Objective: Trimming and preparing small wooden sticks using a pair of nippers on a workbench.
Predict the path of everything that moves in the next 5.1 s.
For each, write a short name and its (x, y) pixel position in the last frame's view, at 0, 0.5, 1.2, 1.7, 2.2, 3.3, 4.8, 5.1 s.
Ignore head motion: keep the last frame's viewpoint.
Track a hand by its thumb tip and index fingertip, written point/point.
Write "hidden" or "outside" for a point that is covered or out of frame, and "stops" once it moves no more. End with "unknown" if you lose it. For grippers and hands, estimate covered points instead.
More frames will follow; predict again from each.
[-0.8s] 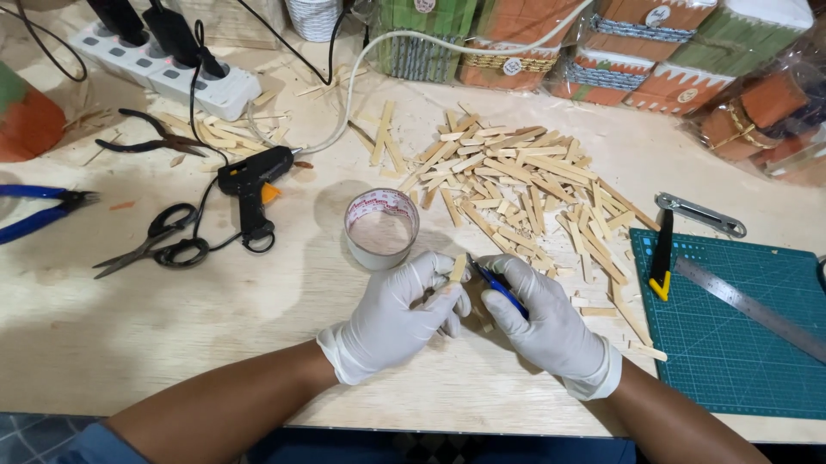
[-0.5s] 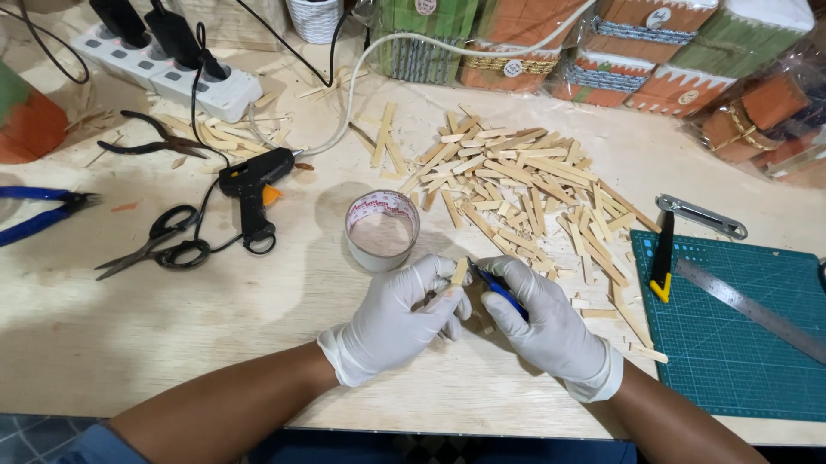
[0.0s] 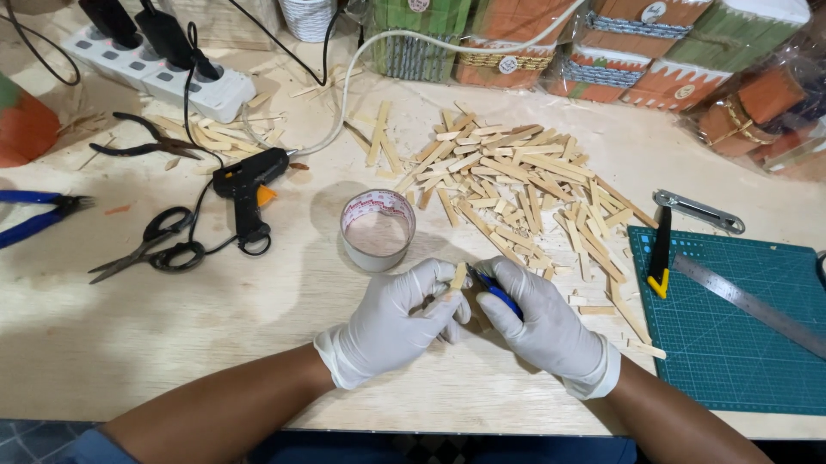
blue-handled nippers: (496, 289) (498, 299) (512, 280) (500, 272) (489, 288) stops
small flat wooden stick: (457, 278) (465, 291) (469, 294) (455, 267) (446, 265) stops
left hand: (462, 296)/(467, 295) (472, 308)/(471, 311) (466, 312)/(469, 308) (460, 281)/(460, 285) (454, 277)/(454, 278) (457, 281)/(459, 279) (456, 286)/(453, 295) (456, 284)/(453, 288)
right hand: (474, 292)/(474, 286) (472, 304)/(494, 305) (462, 298)/(474, 283) (487, 283)/(494, 268) (474, 296)/(475, 289) (477, 298)/(470, 291) (470, 290)/(488, 268) (467, 299)/(483, 285)

